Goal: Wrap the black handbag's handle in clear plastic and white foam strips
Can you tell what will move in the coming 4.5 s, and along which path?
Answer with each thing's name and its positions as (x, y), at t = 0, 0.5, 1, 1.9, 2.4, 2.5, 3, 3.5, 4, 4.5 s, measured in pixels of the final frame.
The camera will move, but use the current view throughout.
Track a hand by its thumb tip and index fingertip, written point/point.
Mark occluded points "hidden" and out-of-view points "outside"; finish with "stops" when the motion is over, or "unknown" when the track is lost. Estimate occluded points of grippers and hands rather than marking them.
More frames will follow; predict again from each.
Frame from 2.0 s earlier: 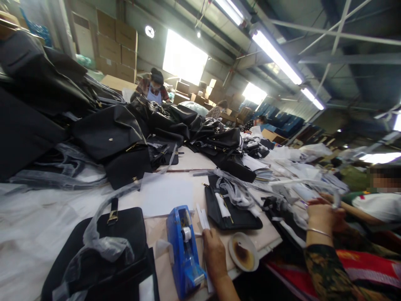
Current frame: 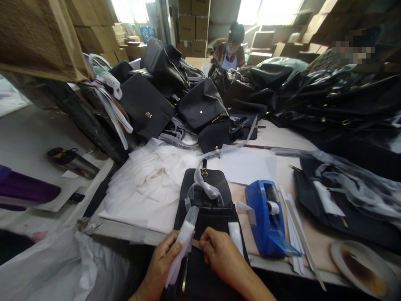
narrow brown and white paper strip: (197, 245) (197, 243) (195, 242) (195, 245) (178, 229) (176, 227) (176, 232) (177, 235) (176, 233) (208, 249)
left hand: (181, 241)/(188, 234) (183, 242)/(188, 239) (185, 244)/(188, 248) (185, 243)/(186, 248) (185, 241)/(186, 247) (185, 241)/(185, 245) (184, 242)/(186, 237) (185, 242)/(186, 235) (186, 243)/(187, 237) (186, 243)/(186, 233)
right hand: (207, 243)/(203, 249) (203, 245)/(198, 246) (193, 242)/(193, 239) (191, 241)/(197, 246) (187, 240)/(187, 244) (187, 240)/(187, 243) (185, 241)/(186, 243) (194, 241)/(199, 246) (193, 240)/(195, 246) (213, 253)/(214, 252)

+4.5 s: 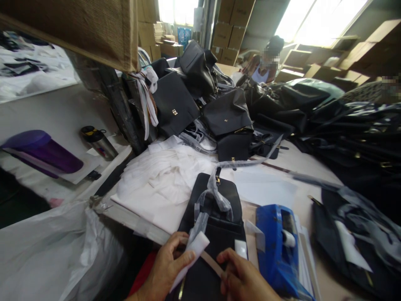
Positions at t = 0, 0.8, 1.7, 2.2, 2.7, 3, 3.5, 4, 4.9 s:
narrow brown and white paper strip: (212, 263) (214, 274) (210, 270) (209, 262) (206, 257) (188, 238) (186, 236) (183, 234) (183, 241)
left hand: (194, 252)/(193, 240) (194, 251)/(191, 240) (194, 252)/(192, 241) (192, 253)/(187, 236) (191, 252)/(177, 225) (192, 251)/(172, 221) (192, 250)/(171, 221) (193, 252)/(177, 226) (194, 253)/(193, 245)
right hand: (218, 271)/(218, 269) outside (219, 285)/(219, 278) (216, 265)/(216, 272) (206, 256)/(205, 258) (203, 255)/(201, 257) (202, 256)/(200, 256) (202, 254)/(198, 253) (205, 253)/(206, 260)

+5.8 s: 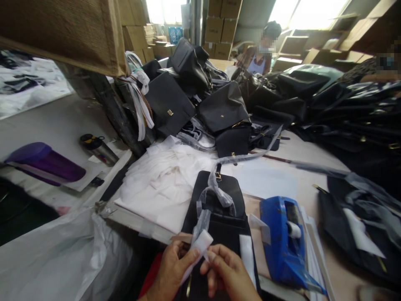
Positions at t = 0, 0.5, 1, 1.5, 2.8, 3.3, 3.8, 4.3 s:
narrow brown and white paper strip: (187, 239) (185, 239) (192, 247) (191, 246) (194, 242) (195, 240) (193, 246) (195, 250)
left hand: (197, 249)/(196, 241) (196, 247)/(195, 245) (195, 246)/(192, 247) (195, 243)/(194, 247) (194, 238)/(197, 239) (195, 241)/(194, 241) (191, 241)/(193, 246) (192, 247)/(198, 250)
right hand: (209, 250)/(207, 259) (203, 253)/(207, 256) (199, 250)/(207, 255) (196, 247)/(206, 253) (194, 241)/(202, 238) (194, 243)/(202, 237) (197, 242)/(202, 236) (198, 244)/(203, 237)

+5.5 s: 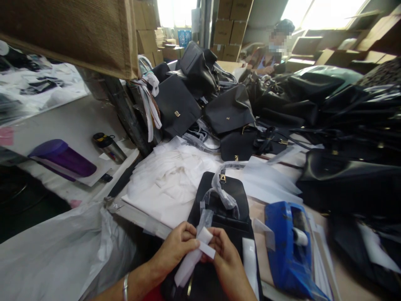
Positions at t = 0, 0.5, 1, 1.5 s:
right hand: (205, 247)/(206, 236) (209, 248)/(210, 249) (208, 245)/(212, 254) (210, 249)/(208, 258)

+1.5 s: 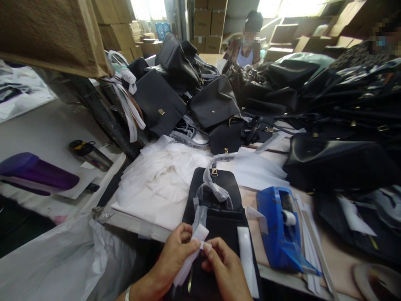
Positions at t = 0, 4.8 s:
right hand: (206, 244)/(205, 253) (320, 298)/(310, 286)

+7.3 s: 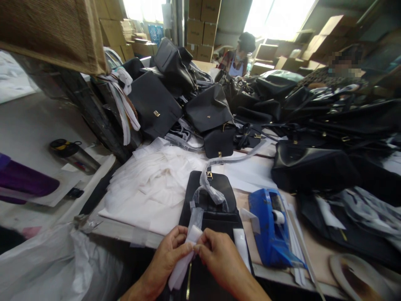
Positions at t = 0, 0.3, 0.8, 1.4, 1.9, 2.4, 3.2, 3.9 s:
left hand: (193, 243)/(193, 236) (193, 243)/(193, 237) (193, 240)/(192, 239) (191, 238)/(191, 236) (191, 238)/(191, 235) (189, 239)/(190, 235) (187, 238)/(191, 230) (195, 243)/(193, 239)
right hand: (199, 246)/(202, 253) (200, 247)/(202, 252) (199, 245)/(199, 252) (199, 252)/(196, 249) (205, 249)/(201, 239) (203, 246)/(200, 240) (200, 242)/(195, 250) (199, 250)/(193, 258)

